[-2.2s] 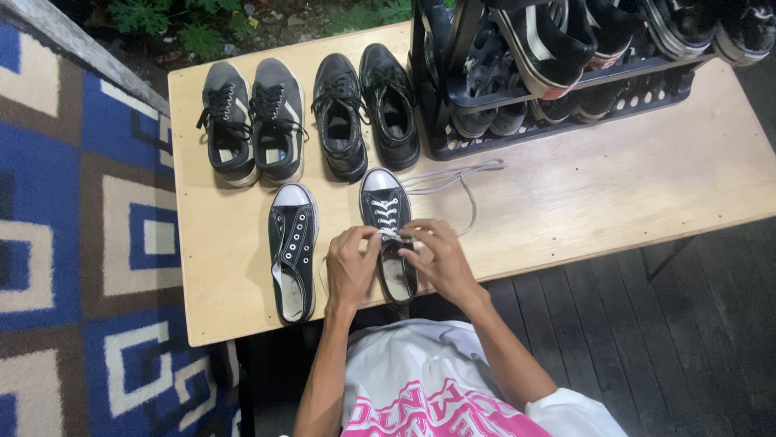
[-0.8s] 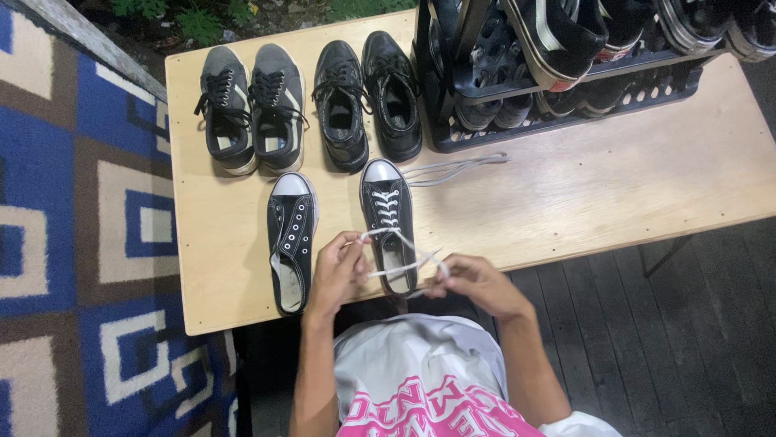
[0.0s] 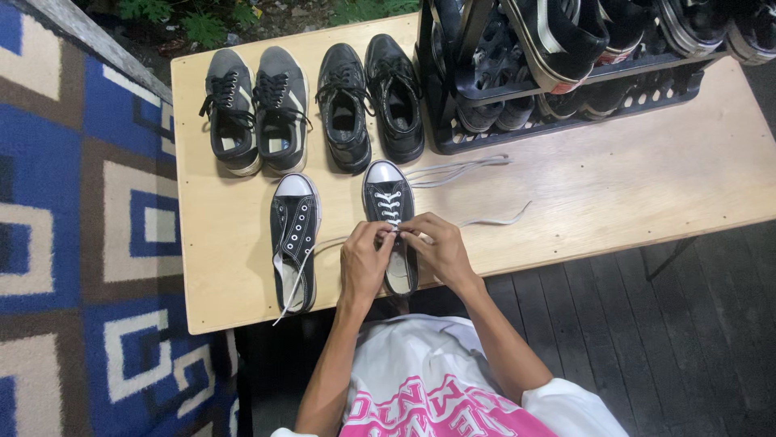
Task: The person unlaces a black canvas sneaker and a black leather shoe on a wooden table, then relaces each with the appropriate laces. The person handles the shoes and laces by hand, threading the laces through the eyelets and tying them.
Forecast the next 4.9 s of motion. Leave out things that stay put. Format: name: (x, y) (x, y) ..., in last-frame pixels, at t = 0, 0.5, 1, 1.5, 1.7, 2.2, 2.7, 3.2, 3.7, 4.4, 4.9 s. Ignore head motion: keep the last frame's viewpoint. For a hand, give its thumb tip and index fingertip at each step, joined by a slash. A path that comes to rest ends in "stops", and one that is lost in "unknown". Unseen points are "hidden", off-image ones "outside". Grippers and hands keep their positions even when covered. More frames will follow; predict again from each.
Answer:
left hand: (392, 235)/(388, 227) (390, 228)/(386, 225) (385, 228)/(383, 226) (380, 223)/(378, 220) (383, 227)/(378, 213) (372, 221)/(375, 219) (255, 229)/(248, 235) (379, 257)/(369, 235) (382, 230)/(387, 215) (405, 233)/(400, 227) (391, 230)/(386, 223)
right hand: (404, 236)/(403, 224) (405, 230)/(405, 226) (402, 234)/(403, 225) (407, 229)/(404, 226) (404, 236)/(402, 225) (411, 237)/(411, 236) (496, 197)/(498, 192) (420, 248)/(426, 226) (412, 233)/(420, 221) stops

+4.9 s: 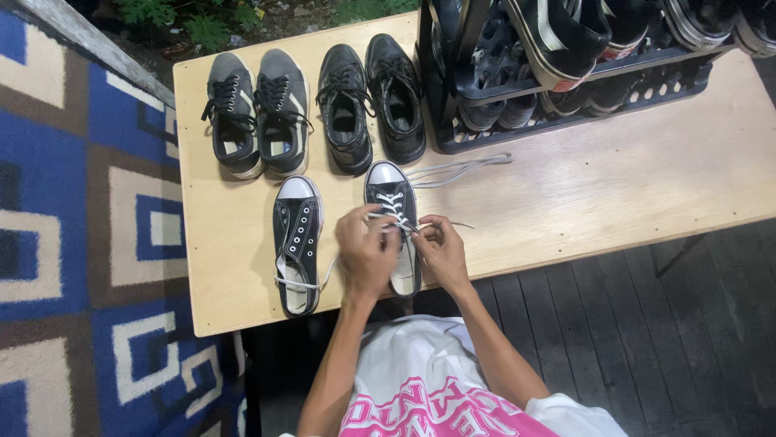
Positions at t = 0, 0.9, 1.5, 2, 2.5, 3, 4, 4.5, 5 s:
left hand: (391, 232)/(386, 225) (385, 242)/(367, 231) (378, 240)/(371, 241) (376, 239)/(372, 242) (378, 239)/(373, 240) (380, 238)/(383, 227) (409, 231)/(402, 221) (406, 230)/(401, 222) (350, 217)/(345, 208)
right hand: (413, 238)/(419, 223) (401, 236)/(400, 224) (394, 238)/(390, 224) (432, 202)/(433, 192) (438, 200)/(432, 198) (417, 238)/(426, 212) (418, 230)/(417, 227) stops

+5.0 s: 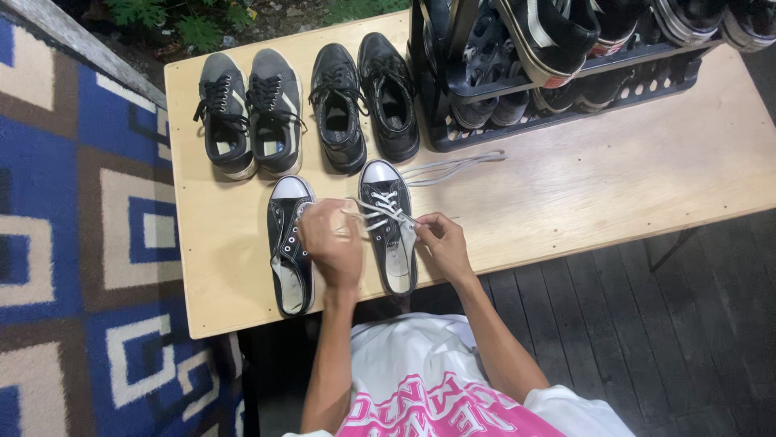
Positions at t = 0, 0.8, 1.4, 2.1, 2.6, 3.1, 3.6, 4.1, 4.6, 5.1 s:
left hand: (348, 215)/(344, 206) (296, 219)/(284, 210) (374, 234)/(364, 231) (368, 236)/(361, 233) (370, 235)/(362, 232) (371, 236)/(364, 233) (389, 230)/(393, 214) (395, 217)/(392, 213) (387, 222)/(392, 216) (311, 194)/(314, 191)
right hand: (416, 227)/(416, 226) (416, 227)/(415, 216) (385, 227)/(389, 218) (411, 201)/(405, 205) (382, 232)/(385, 222) (430, 193)/(431, 190) (402, 225)/(409, 213) (414, 223)/(409, 224) stops

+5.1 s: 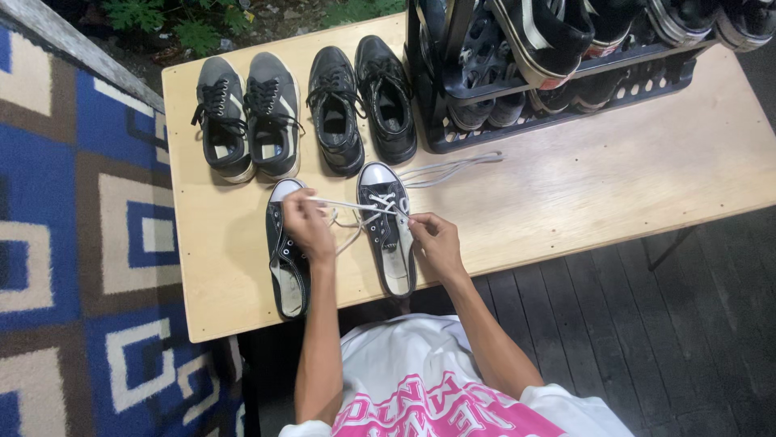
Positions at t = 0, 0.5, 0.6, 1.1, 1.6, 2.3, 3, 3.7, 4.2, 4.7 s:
left hand: (308, 196)/(311, 192) (398, 220)/(389, 213) (393, 217)/(385, 213) (268, 213)/(266, 211) (391, 245)/(380, 228) (366, 239)/(373, 232) (367, 238)/(374, 229) (366, 238)/(372, 228) (360, 229)/(361, 216) (311, 211)/(311, 204)
right hand: (411, 225)/(407, 224) (410, 225)/(407, 223) (410, 225)/(407, 223) (407, 225)/(406, 218) (394, 221)/(389, 207) (395, 215)/(396, 201) (392, 219)/(392, 198) (381, 221)/(385, 214) (385, 215)/(387, 212) (383, 214)/(384, 209)

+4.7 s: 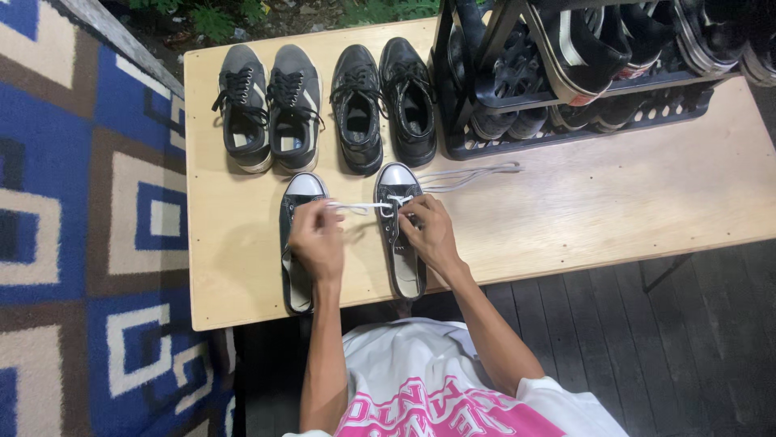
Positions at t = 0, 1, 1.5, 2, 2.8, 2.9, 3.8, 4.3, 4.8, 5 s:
white shoelace: (381, 205) (407, 203) (410, 203) (395, 202) (399, 204) (391, 203) (386, 204) (378, 207) (388, 205) (387, 206)
left hand: (327, 209)/(327, 201) (404, 216)/(396, 203) (405, 216)/(408, 202) (361, 201)/(365, 202) (387, 204)/(381, 199) (345, 191)/(346, 187) (326, 186)/(322, 185) (315, 198)/(302, 190) (372, 199)/(368, 201) (379, 208)/(368, 202)
right hand: (399, 217)/(400, 212) (415, 227)/(422, 201) (431, 226)/(427, 214) (429, 226)/(424, 212) (421, 224)/(419, 201) (422, 226)/(419, 203) (418, 227)/(418, 204) (417, 227)/(419, 199) (417, 224)/(418, 195) (411, 222)/(409, 200)

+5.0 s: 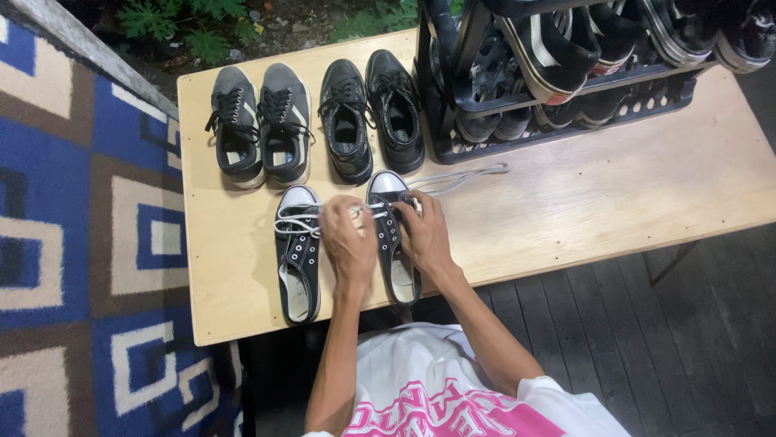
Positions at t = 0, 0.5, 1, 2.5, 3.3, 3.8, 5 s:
white shoelace: (376, 210) (355, 214) (368, 213) (391, 208) (374, 205) (369, 208) (337, 205)
left hand: (369, 213)/(358, 207) (374, 245)/(366, 236) (371, 246)/(363, 246) (359, 225)/(365, 221) (321, 195)/(326, 196) (378, 210)/(365, 206) (302, 203)/(299, 205)
right hand: (400, 224)/(396, 203) (389, 221)/(390, 207) (412, 211)/(411, 194) (490, 200)/(487, 198) (375, 258)/(374, 230) stops

